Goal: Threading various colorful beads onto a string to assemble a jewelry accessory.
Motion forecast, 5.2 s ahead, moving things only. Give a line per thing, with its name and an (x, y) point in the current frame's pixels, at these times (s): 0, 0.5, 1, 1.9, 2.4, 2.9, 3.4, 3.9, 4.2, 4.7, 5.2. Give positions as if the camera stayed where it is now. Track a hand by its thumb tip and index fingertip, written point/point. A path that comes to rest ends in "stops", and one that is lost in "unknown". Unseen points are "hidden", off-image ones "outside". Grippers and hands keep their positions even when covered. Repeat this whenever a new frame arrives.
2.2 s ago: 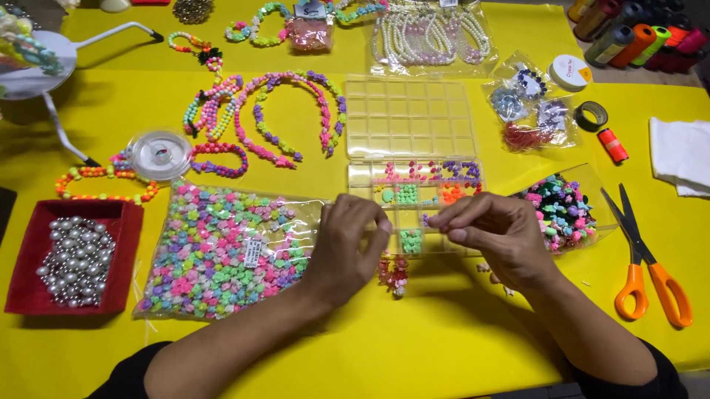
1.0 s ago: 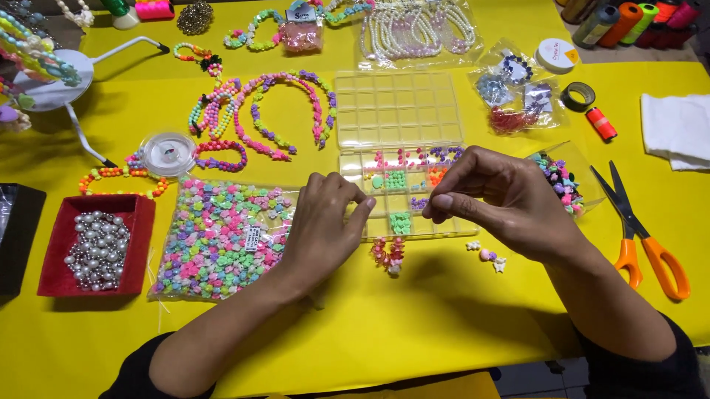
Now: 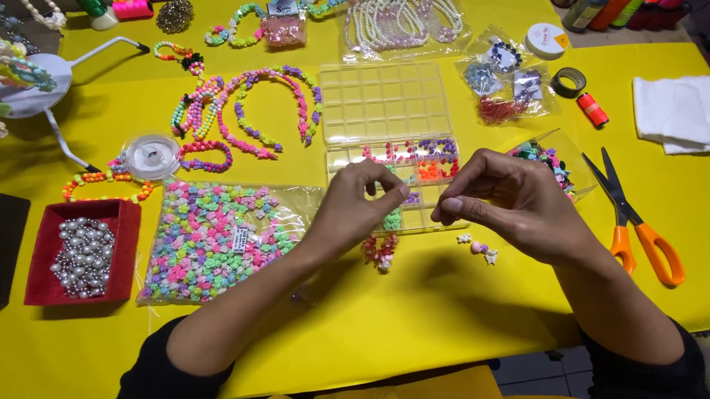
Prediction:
string with red and pink bead cluster: (380, 252) (387, 253) (394, 255) (383, 179) (370, 175) (327, 153) (339, 155) (366, 176) (369, 199) (363, 193) (362, 198)
left hand: (404, 188)/(401, 196) (438, 211)/(408, 212) (426, 190)/(415, 205) (408, 110)/(414, 112) (410, 112)/(422, 100) (371, 75)/(380, 80) (376, 80)/(381, 87) (402, 112)/(406, 122) (361, 110)/(396, 125) (353, 163)/(383, 174) (356, 173)/(376, 173)
right hand: (446, 206)/(447, 201) (460, 222)/(460, 218) (465, 216)/(467, 209) (431, 80)/(452, 62) (417, 62)/(443, 50) (580, 251)/(596, 291) (450, 157)/(443, 124) (376, 165)/(369, 158) (369, 185)/(361, 185) (360, 169)/(356, 167) (352, 171)/(350, 166)

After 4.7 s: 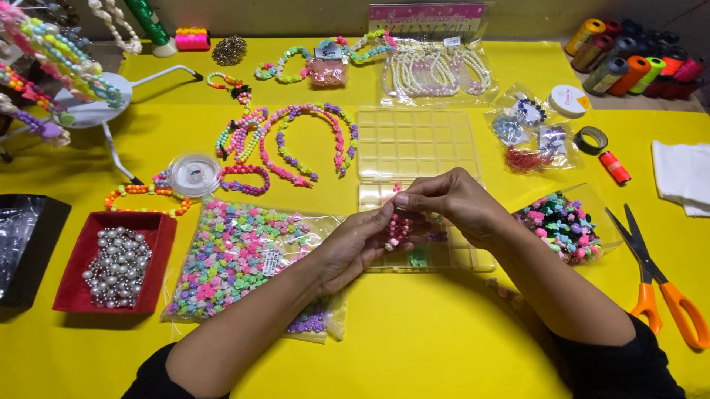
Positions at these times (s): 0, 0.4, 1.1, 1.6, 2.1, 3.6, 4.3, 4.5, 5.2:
string with red and pink bead cluster: (397, 228) (397, 234) (404, 236) (413, 261) (421, 258) (413, 272) stops
left hand: (392, 199)/(417, 212) (393, 209)/(411, 210) (407, 218)/(416, 221) (415, 238)/(423, 252) (426, 254)/(438, 246) (415, 257)/(415, 243) (417, 255)/(417, 250) stops
right hand: (397, 205)/(392, 203) (391, 206)/(388, 201) (395, 202)/(391, 198) (402, 225)/(397, 225) (414, 243)/(409, 244) (403, 239)/(397, 238) (430, 205)/(424, 204) (566, 158)/(570, 149) (574, 216)/(569, 205)

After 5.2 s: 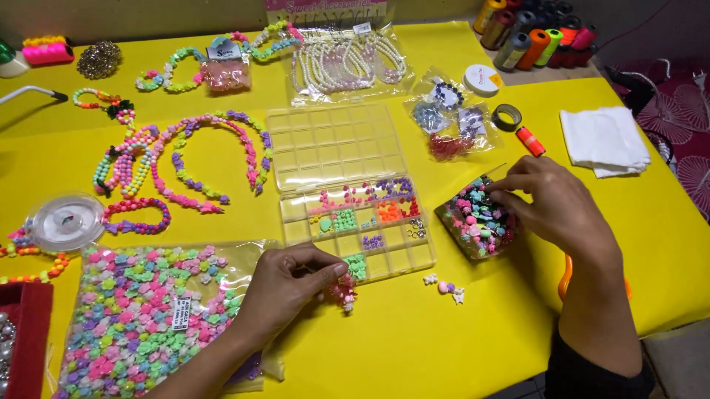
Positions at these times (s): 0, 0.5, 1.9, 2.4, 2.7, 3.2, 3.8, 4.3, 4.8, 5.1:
string with red and pink bead cluster: (344, 293) (343, 292) (343, 293) (340, 294) (340, 295) (337, 307) (334, 301) (337, 304) (335, 310) (333, 307)
left hand: (344, 267)/(346, 267) (344, 267)/(346, 267) (342, 269)/(345, 267) (340, 269)/(343, 267) (338, 266)/(342, 261) (327, 254)/(334, 262) (315, 242)/(327, 248) (287, 223)/(323, 232) (263, 224)/(326, 234) (265, 231)/(335, 243)
right hand: (497, 199)/(492, 188) (512, 198)/(483, 190) (510, 188)/(508, 187) (520, 192)/(507, 199) (517, 195)/(506, 197) (432, 203)/(420, 190) (372, 249)/(364, 243) (333, 289)/(323, 286) (319, 303)/(308, 298) (324, 299)/(313, 299)

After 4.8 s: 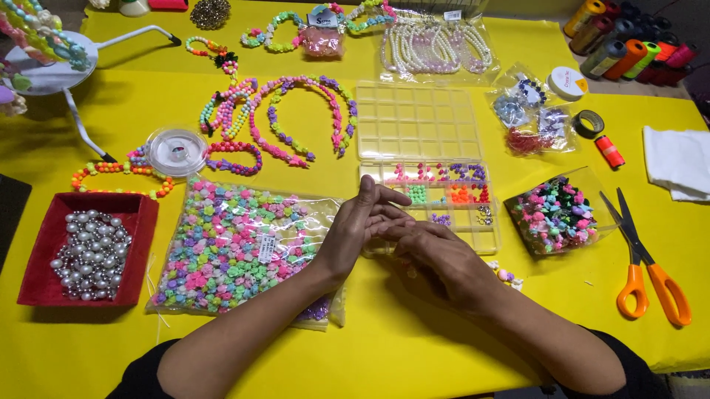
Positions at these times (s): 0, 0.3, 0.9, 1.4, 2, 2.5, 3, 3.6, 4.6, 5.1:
left hand: (362, 179)/(407, 201) (366, 183)/(416, 210) (380, 191)/(421, 216) (423, 221)/(414, 179) (422, 222)/(426, 226) (424, 228)/(426, 236) (421, 227)/(424, 233) (419, 225)/(423, 231) (419, 226)/(421, 235) (421, 227)/(424, 237)
right hand: (400, 259)/(391, 252) (400, 259)/(391, 256) (430, 237)/(423, 241) (458, 203)/(450, 203) (429, 227)/(423, 222) (443, 213)/(437, 205) (441, 216)/(438, 206) (436, 221)/(436, 210) (439, 219)/(440, 209) (432, 225)/(435, 214)

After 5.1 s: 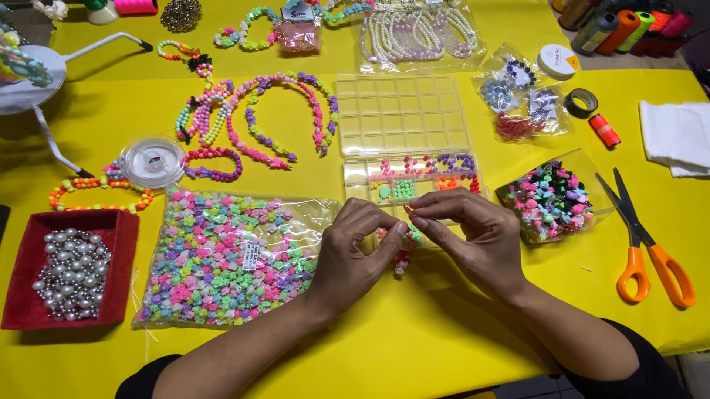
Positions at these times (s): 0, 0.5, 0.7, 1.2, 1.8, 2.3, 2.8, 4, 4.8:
left hand: (403, 225)/(407, 234) (403, 227)/(406, 234) (403, 226)/(405, 236) (403, 226)/(406, 235) (401, 221)/(403, 229) (403, 226)/(405, 231) (407, 229)/(409, 228) (375, 187)/(384, 193) (356, 183)/(351, 150)
right hand: (415, 221)/(417, 210) (424, 209)/(420, 203) (422, 211)/(419, 203) (419, 215)/(419, 207) (412, 230)/(410, 219) (420, 230)/(409, 222) (425, 231)/(414, 211) (432, 216)/(421, 210) (425, 210)/(423, 217)

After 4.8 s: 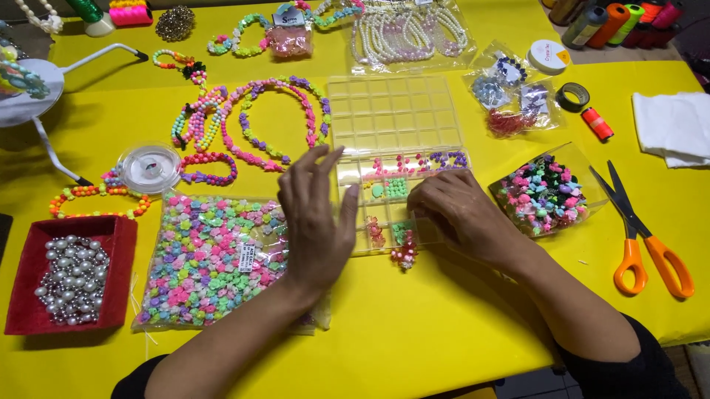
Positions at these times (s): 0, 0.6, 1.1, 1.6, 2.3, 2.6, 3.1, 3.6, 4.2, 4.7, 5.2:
left hand: (347, 183)/(341, 151) (411, 237)/(418, 203) (400, 226)/(404, 224) (398, 219)/(401, 222) (397, 219)/(400, 217) (396, 219)/(399, 217) (394, 220)/(398, 219) (393, 220)/(398, 219) (412, 235)/(406, 200) (417, 239)/(416, 231) (403, 228)/(402, 231)
right hand: (419, 208)/(416, 214) (415, 227)/(408, 225) (564, 168)/(571, 156) (556, 224)/(560, 215) (591, 188)/(588, 183) (578, 198)/(582, 190) (502, 192)/(484, 186) (418, 223)/(414, 202) (418, 227)/(418, 227) (396, 254)/(399, 257) (431, 223)/(420, 212)

